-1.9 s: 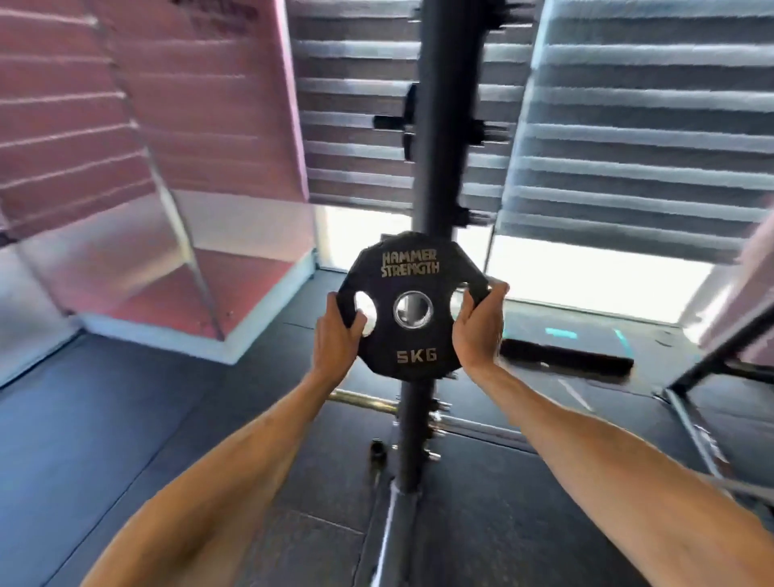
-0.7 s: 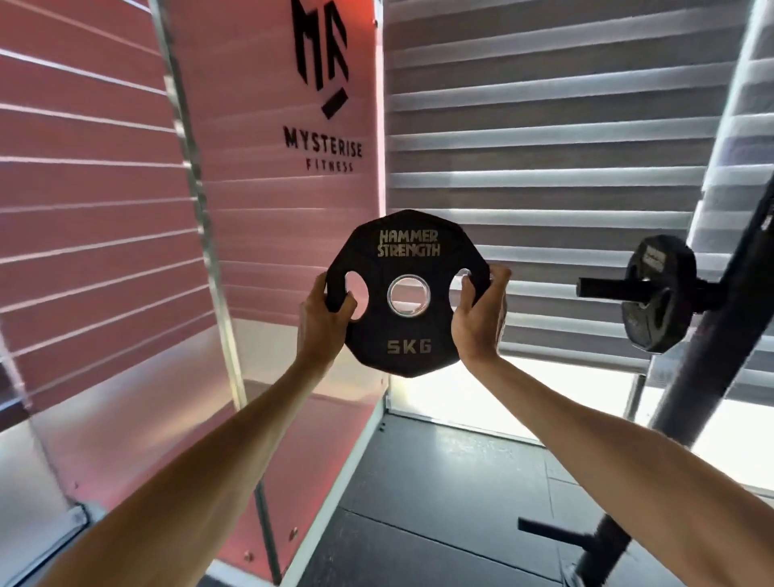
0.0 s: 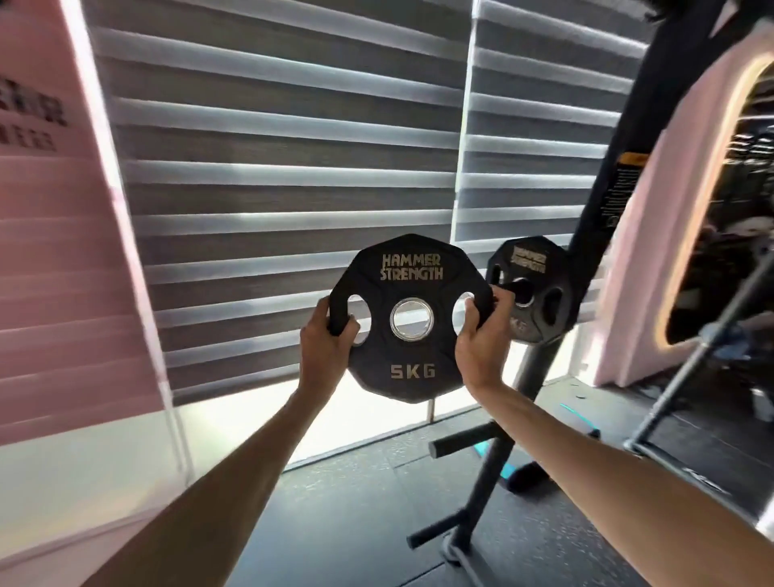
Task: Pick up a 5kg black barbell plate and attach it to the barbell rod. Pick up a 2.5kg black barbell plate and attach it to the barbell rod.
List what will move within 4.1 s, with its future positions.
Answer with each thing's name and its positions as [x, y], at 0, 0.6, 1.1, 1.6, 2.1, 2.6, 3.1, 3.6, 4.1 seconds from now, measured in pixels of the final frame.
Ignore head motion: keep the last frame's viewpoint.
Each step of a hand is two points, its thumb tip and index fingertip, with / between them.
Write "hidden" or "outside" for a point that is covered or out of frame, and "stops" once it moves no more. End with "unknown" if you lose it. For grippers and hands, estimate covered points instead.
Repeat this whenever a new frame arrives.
black 5kg barbell plate: [411, 318] [486, 306] [499, 310] [523, 306] [535, 303] [530, 292] hidden hidden hidden
left hand: [350, 322]/[346, 313] [433, 294]/[432, 281] [445, 293]/[447, 282] [469, 286]/[467, 264] [478, 285]/[472, 266] [488, 433]/[486, 437] outside outside outside
right hand: [473, 301]/[484, 291] [529, 290]/[543, 283] [521, 293]/[535, 287] [534, 298]/[554, 296] [540, 302]/[562, 303] [553, 506]/[564, 521] outside outside unknown

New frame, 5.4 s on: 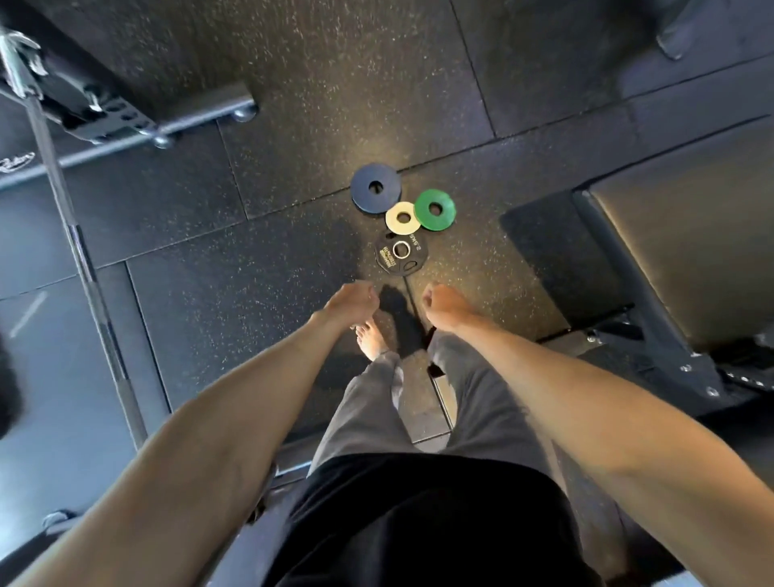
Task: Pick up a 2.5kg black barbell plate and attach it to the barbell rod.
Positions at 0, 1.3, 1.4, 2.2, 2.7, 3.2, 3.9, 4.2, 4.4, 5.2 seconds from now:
black 2.5kg barbell plate: [400, 251] [400, 251] [403, 251] [370, 247] [267, 322] outside outside outside outside hidden
left hand: [370, 297]/[371, 306] [387, 235]/[378, 231] [386, 235]/[379, 233] [342, 268]/[344, 276] [259, 359]/[263, 374] outside outside outside outside unknown
right hand: [427, 298]/[425, 301] [413, 270]/[420, 273] [416, 268]/[424, 270] [401, 235]/[409, 227] [268, 282]/[274, 262] outside outside outside unknown

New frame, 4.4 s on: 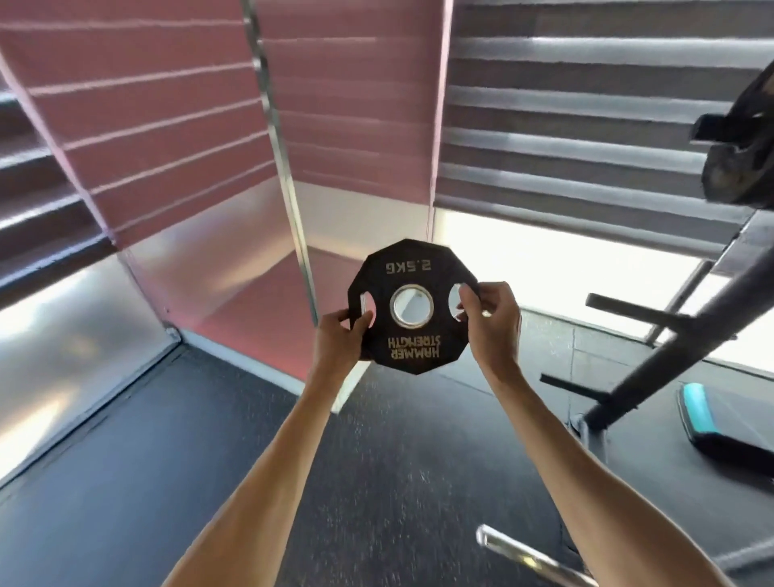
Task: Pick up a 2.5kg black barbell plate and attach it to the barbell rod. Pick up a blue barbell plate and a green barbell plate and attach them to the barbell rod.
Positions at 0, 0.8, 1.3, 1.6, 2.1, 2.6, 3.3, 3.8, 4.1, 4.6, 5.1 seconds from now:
black 2.5kg barbell plate: [411, 306] [534, 144] [635, 140] [690, 131] [728, 137] [742, 140] hidden hidden hidden hidden hidden
left hand: [371, 314]/[369, 316] [501, 142]/[505, 147] [605, 132]/[614, 133] [657, 127]/[669, 123] [700, 125]/[722, 121] [678, 194]/[677, 202] [514, 424]/[506, 421] [482, 574]/[479, 562] outside outside outside
right hand: [465, 287]/[472, 291] [572, 127]/[579, 136] [676, 118]/[687, 126] [726, 110]/[734, 114] [752, 115]/[758, 123] [719, 176]/[730, 190] [468, 456]/[455, 443] outside outside outside unknown

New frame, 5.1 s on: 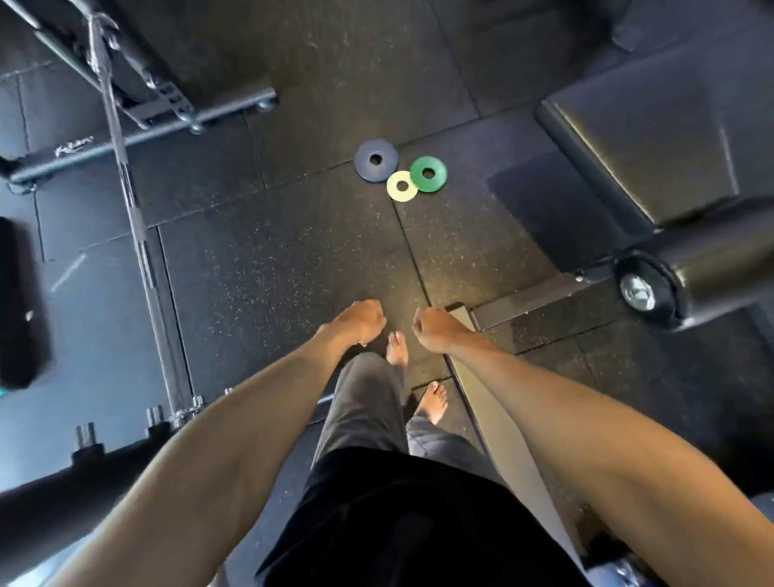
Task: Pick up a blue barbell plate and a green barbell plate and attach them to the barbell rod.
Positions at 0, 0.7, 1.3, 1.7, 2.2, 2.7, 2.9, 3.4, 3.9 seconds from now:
blue barbell plate: [376, 160] [376, 160] [376, 160] [376, 160] [377, 156] [381, 179] [382, 188] [380, 188] [376, 159]
green barbell plate: [428, 173] [428, 173] [428, 173] [428, 173] [425, 166] [414, 171] [413, 176] [413, 178] [394, 148]
left hand: [379, 313]/[377, 320] [368, 157]/[369, 169] [383, 167]/[380, 160] [379, 187]/[376, 164] [380, 179]/[378, 162] [392, 190]/[384, 184] [400, 203]/[389, 189] [394, 207]/[389, 179] [369, 167]/[374, 168]
right hand: [414, 321]/[419, 325] [400, 174]/[404, 181] [421, 180]/[425, 173] [428, 194]/[430, 182] [416, 180]/[426, 171] [413, 178]/[420, 173] [412, 185]/[419, 178] [412, 187]/[418, 180] [398, 150]/[405, 141]

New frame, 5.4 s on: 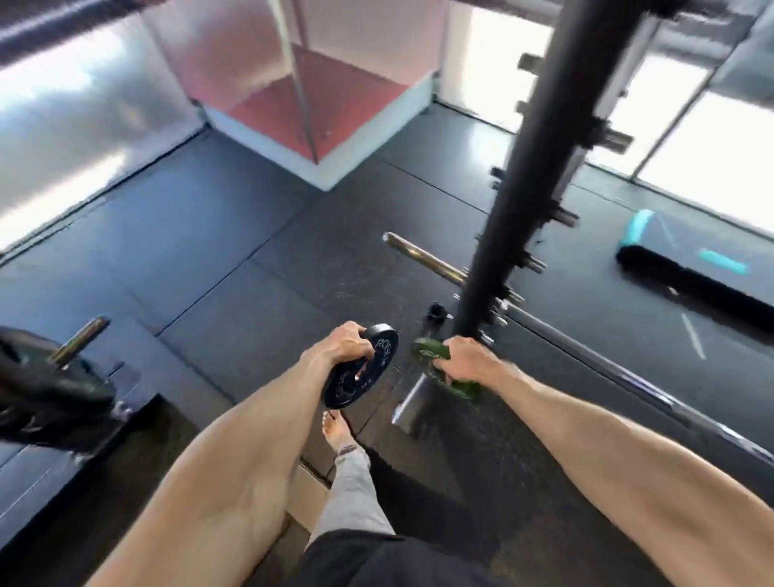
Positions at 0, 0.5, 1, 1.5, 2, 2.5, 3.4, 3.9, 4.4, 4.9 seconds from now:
blue barbell plate: [362, 367] [235, 284] [242, 206] [304, 113] [373, 72] [443, 59] [526, 72] [559, 83] [581, 70] [582, 69]
green barbell plate: [443, 368] [313, 268] [316, 192] [351, 133] [378, 92] [435, 64] [497, 62] [519, 66] [497, 82] [518, 56]
left hand: [362, 357]/[365, 353] [238, 275]/[247, 272] [244, 194]/[251, 196] [302, 102]/[311, 104] [376, 55]/[384, 61] [446, 43]/[453, 52] [531, 51]/[544, 54] [565, 61]/[580, 62] [581, 51]/[591, 45] [541, 60]/[531, 66]
right hand: [428, 363]/[437, 365] [306, 269]/[314, 269] [310, 186]/[319, 190] [350, 130]/[353, 135] [387, 85]/[398, 78] [453, 50]/[455, 58] [523, 58]/[532, 71] [554, 64]/[565, 75] [507, 83]/[509, 91] [528, 48]/[535, 62]

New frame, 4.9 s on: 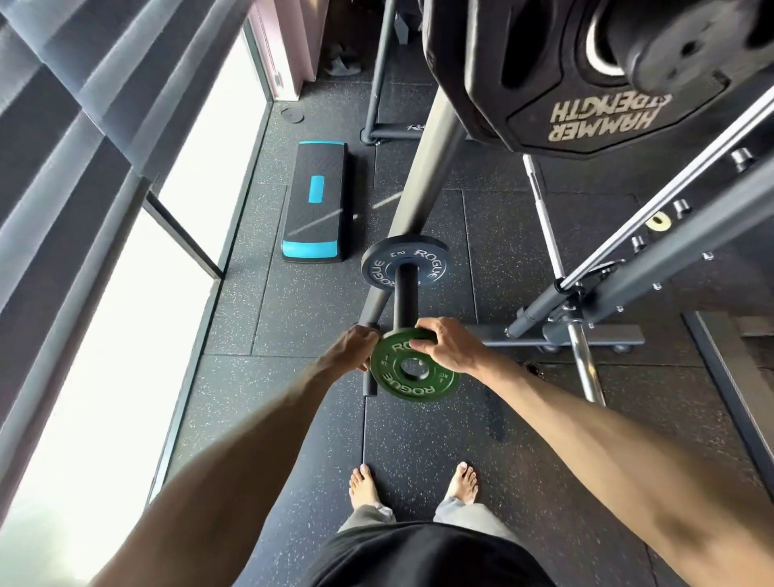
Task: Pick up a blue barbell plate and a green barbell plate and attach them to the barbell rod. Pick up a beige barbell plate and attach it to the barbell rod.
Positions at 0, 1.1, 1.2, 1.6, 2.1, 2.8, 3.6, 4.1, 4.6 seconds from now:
green barbell plate: [414, 364] [418, 293] [426, 292] [426, 292] hidden hidden hidden hidden hidden
left hand: [370, 338]/[375, 352] [408, 275]/[410, 252] [430, 275]/[433, 253] [576, 356]/[568, 353] [770, 470]/[752, 471] outside outside outside [759, 156]/[750, 164]
right hand: [412, 347]/[415, 330] [460, 282]/[466, 289] [474, 282]/[480, 287] [628, 371]/[625, 375] outside outside outside outside outside

